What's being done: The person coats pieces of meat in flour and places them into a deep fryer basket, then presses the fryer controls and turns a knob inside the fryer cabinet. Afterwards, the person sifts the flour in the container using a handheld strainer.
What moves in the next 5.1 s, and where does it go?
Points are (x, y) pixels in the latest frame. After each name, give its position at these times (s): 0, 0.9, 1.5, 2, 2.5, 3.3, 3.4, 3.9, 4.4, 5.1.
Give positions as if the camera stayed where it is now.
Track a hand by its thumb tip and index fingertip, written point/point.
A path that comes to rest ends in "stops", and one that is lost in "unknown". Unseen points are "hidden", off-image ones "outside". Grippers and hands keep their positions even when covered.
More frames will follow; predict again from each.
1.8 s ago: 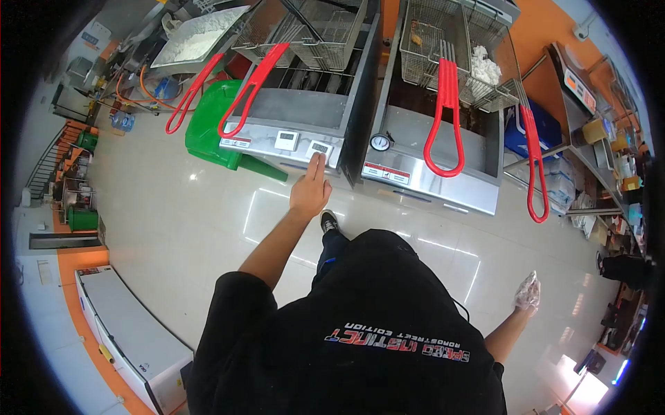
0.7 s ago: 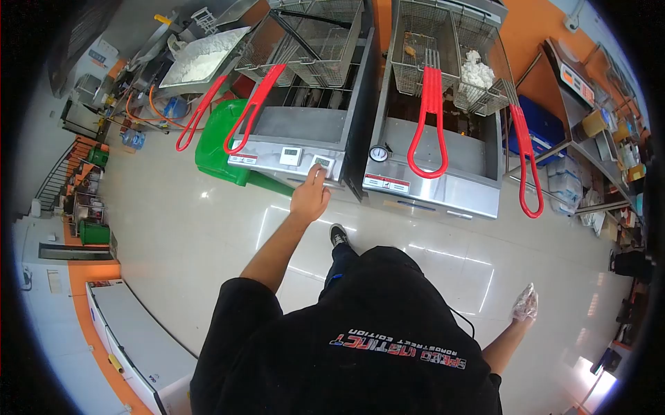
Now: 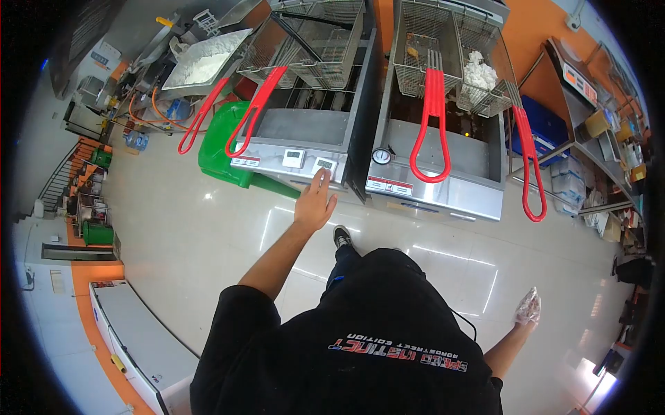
left hand: (334, 194)/(328, 171) (331, 196)/(324, 170) (329, 203)/(329, 174) (323, 200)/(326, 176) (320, 199)/(325, 178) (324, 201)/(325, 184) (325, 202)/(325, 183) (326, 198)/(326, 177) (327, 199)/(326, 176) (521, 156)/(526, 166)
right hand: (529, 293)/(533, 290) (535, 298)/(533, 288) (527, 290)/(531, 288) (525, 297)/(527, 293) (527, 290)/(529, 288) (526, 292)/(527, 290) (525, 293)/(527, 290) (558, 246)/(552, 231) (546, 128)/(522, 126) (559, 225)/(546, 214)

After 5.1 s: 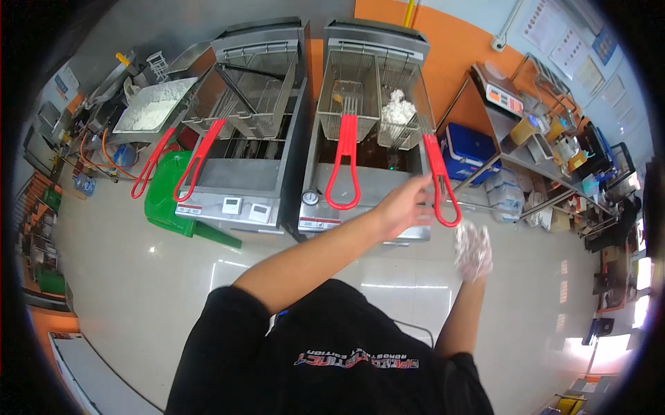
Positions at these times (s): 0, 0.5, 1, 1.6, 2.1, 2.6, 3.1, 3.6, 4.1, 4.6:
red-handled wire fryer basket with floured meat: (401, 109) (412, 95) (411, 114) (398, 134) (386, 137) stops
left hand: (424, 175)/(434, 183) (470, 134)/(463, 138) (456, 167)/(447, 165) (436, 178)/(429, 177) (418, 180)/(413, 180) (404, 211)/(399, 207) (255, 222)/(248, 208) stops
right hand: (486, 228)/(469, 222) (484, 321)/(476, 315) (484, 320)/(475, 313) (483, 325)/(474, 319) (482, 323)/(474, 319) (481, 310)/(473, 306) (476, 300)/(466, 294) (479, 300)/(470, 294) (478, 307)/(468, 302) (471, 330)/(462, 325)

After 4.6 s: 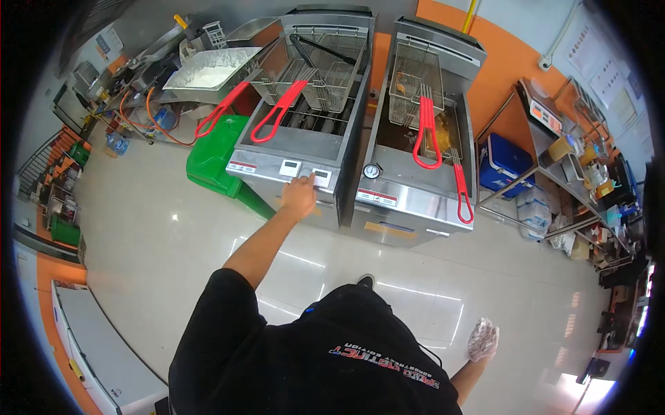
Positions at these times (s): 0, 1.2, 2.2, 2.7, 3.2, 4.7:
stainless steel fryer cabinet door: (398, 232) (398, 232) (396, 233) (396, 236) (365, 257) (343, 282)
left hand: (311, 187)/(310, 174) (312, 187)/(319, 194) (440, 226)/(435, 229) (435, 229)/(436, 234) (381, 288)/(375, 296) (346, 273)/(346, 267)
right hand: (499, 325)/(491, 319) (489, 353)/(483, 347) (569, 293)/(562, 291) (564, 299)/(558, 299) (532, 263)/(524, 265) (464, 237)/(456, 237)

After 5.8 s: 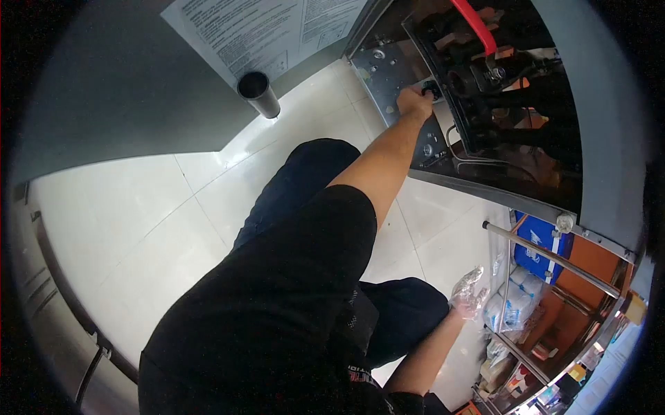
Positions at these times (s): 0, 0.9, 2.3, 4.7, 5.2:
stainless steel fryer cabinet door: (177, 83) (177, 83) (177, 83) (177, 83) (430, 104)
black control knob: (429, 91) (438, 97) (442, 104) hidden hidden
left hand: (429, 92)/(419, 90) (432, 94)/(421, 89) (430, 93)/(423, 91) (36, 252)/(85, 240) (484, 385)/(469, 329)
right hand: (483, 285)/(483, 267) (495, 281)/(488, 260) (494, 276)/(486, 257) (499, 379)/(510, 371) outside

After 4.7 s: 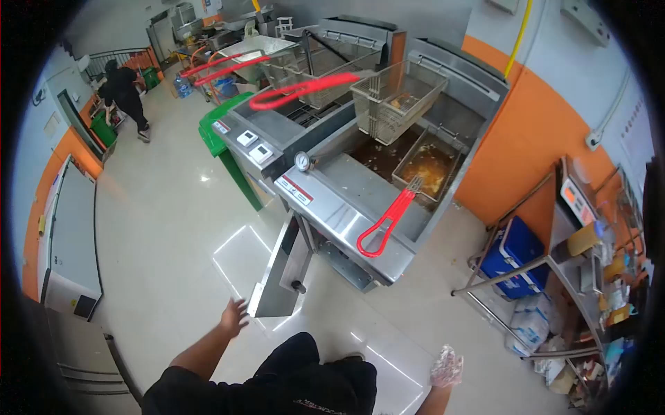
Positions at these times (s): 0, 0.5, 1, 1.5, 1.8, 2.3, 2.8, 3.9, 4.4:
stainless steel fryer cabinet door: (283, 270) (313, 267) (325, 264) (305, 254) hidden hidden hidden hidden hidden
left hand: (234, 298)/(248, 301) (311, 290)/(324, 295) (347, 267)/(361, 276) (219, 289)/(227, 291) (144, 241)/(151, 241) (135, 197)/(139, 199) (127, 219)/(128, 223) (213, 74)/(213, 77) (239, 80)/(242, 82)
right hand: (456, 358)/(451, 347) (490, 390)/(481, 381) (473, 398)/(465, 388) (364, 299)/(344, 300) (234, 199)/(220, 205) (177, 118)/(169, 126) (180, 67)/(175, 72) (209, 50)/(215, 49) (202, 56)/(209, 56)

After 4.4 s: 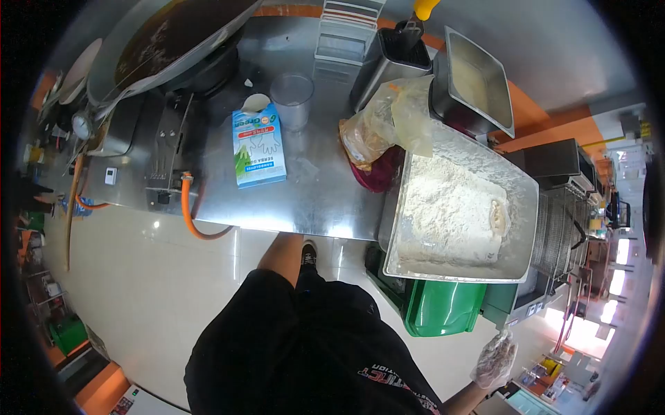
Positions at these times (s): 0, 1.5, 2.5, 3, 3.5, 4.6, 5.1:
round mesh strainer with pink handle: hidden hidden hidden hidden hidden (269, 253) (310, 315)
left hand: (313, 204)/(307, 196) (283, 211)/(282, 206) (261, 240)/(258, 234) (254, 229)/(253, 221) (263, 206)/(262, 198) (271, 285)/(268, 276) (260, 361)/(265, 356)
right hand: (513, 348)/(510, 334) (503, 335)/(498, 324) (488, 348)/(489, 342) (494, 345)/(499, 335) (488, 344)/(490, 337) (499, 336)/(493, 327) (510, 338)/(500, 330)

